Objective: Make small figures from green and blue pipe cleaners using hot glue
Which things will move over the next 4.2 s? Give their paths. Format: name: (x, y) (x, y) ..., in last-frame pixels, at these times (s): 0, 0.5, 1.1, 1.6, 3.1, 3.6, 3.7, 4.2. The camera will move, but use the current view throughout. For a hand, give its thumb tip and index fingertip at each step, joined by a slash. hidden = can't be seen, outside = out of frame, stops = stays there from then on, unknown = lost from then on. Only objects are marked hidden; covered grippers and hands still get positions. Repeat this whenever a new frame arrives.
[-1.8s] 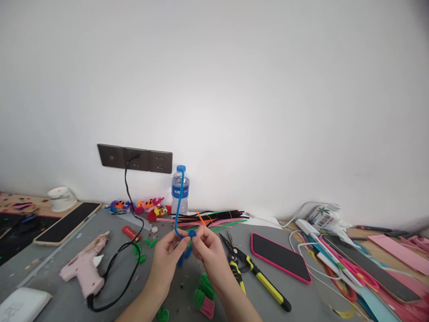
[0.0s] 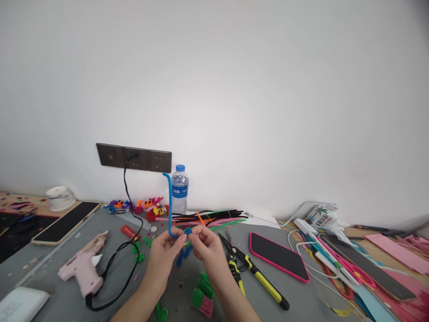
blue pipe cleaner with coiled end: (170, 227) (170, 227) (176, 225) (176, 223) (198, 230) (207, 243) stops
left hand: (188, 234)/(183, 239) (190, 236)/(187, 237) (188, 236)/(185, 239) (188, 234)/(187, 237) (201, 249)/(196, 256) (205, 264)/(200, 270) stops
right hand: (189, 232)/(192, 238) (191, 230)/(193, 237) (190, 232)/(193, 238) (189, 232)/(192, 239) (208, 234)/(205, 229) (212, 228)/(209, 228) (210, 232)/(207, 233) (204, 238)/(204, 246)

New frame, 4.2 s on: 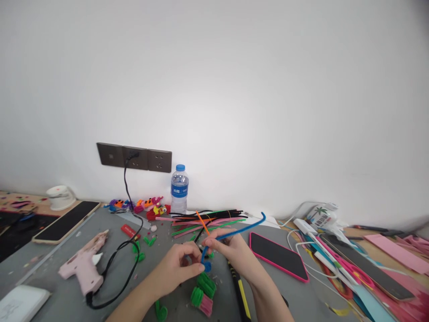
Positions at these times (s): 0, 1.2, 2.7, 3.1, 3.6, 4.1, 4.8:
blue pipe cleaner with coiled end: (210, 244) (212, 246) (216, 257) (214, 246) (214, 244) (212, 243) (210, 237)
left hand: (206, 265)/(200, 271) (203, 259)/(194, 265) (206, 268)/(199, 270) (202, 247)/(197, 257) (202, 249)/(195, 257) (200, 245)/(191, 255) (197, 241)/(189, 251)
right hand: (204, 238)/(204, 246) (203, 247)/(209, 247) (204, 266)/(208, 258) (201, 249)/(207, 245) (199, 244)/(206, 242) (197, 242)/(204, 241) (201, 234)/(207, 236)

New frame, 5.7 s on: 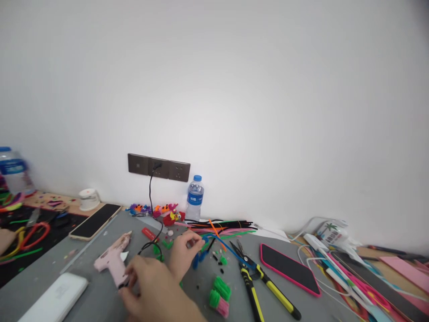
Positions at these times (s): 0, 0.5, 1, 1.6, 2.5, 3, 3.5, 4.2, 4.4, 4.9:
blue pipe cleaner with coiled end: (214, 235) (214, 230) (232, 231) (200, 217) (202, 218) (201, 218) (200, 218) (198, 217) (198, 216) (198, 212)
pink hot glue gun: (113, 258) (116, 245) (209, 231) (221, 236) (221, 235) (222, 235) (222, 236) (222, 236) (224, 236) (232, 241)
left hand: (203, 240)/(203, 246) (200, 233)/(199, 239) (193, 224)/(192, 226) (192, 224)/(191, 226) (193, 226)/(193, 229) (193, 225)/(192, 228) (191, 225)/(191, 227) (191, 223)/(190, 225) (191, 223)/(189, 225) (191, 223)/(188, 228)
right hand: (121, 296)/(121, 279) (117, 263)/(124, 240) (213, 238)/(200, 241) (220, 242)/(215, 253) (220, 241)/(212, 249) (220, 240)/(213, 249) (220, 241)/(213, 249) (220, 244)/(212, 250) (222, 243)/(213, 248) (230, 253)/(212, 246)

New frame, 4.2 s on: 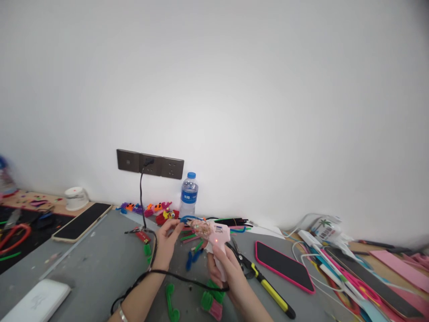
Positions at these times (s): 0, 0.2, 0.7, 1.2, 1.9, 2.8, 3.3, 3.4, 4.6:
blue pipe cleaner with coiled end: (192, 216) (191, 215) (192, 211) (203, 220) hidden (206, 229) (202, 229) (202, 229) (197, 230)
pink hot glue gun: (216, 235) (218, 236) (225, 241) (78, 284) (102, 266) stops
left hand: (184, 223)/(183, 224) (183, 223)/(182, 225) (184, 222)/(181, 228) (192, 228)/(189, 239) unknown
right hand: (214, 244)/(206, 251) (216, 243)/(206, 249) (224, 255)/(205, 247) outside/(98, 260) (158, 247)/(156, 217) (213, 235)/(213, 241) (209, 240)/(211, 244) (209, 240)/(210, 245) (200, 246)/(203, 251)

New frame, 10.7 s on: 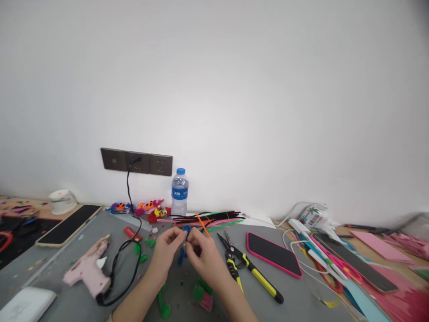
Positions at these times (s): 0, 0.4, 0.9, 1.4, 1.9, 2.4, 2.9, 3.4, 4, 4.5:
right hand: (188, 244)/(190, 250) (187, 244)/(191, 250) (187, 244)/(191, 250) (191, 241)/(193, 247) (191, 240)/(192, 245) (188, 243)/(186, 250) (185, 244)/(184, 250) (194, 235)/(193, 243) (199, 233)/(195, 237) (199, 234)/(196, 238)

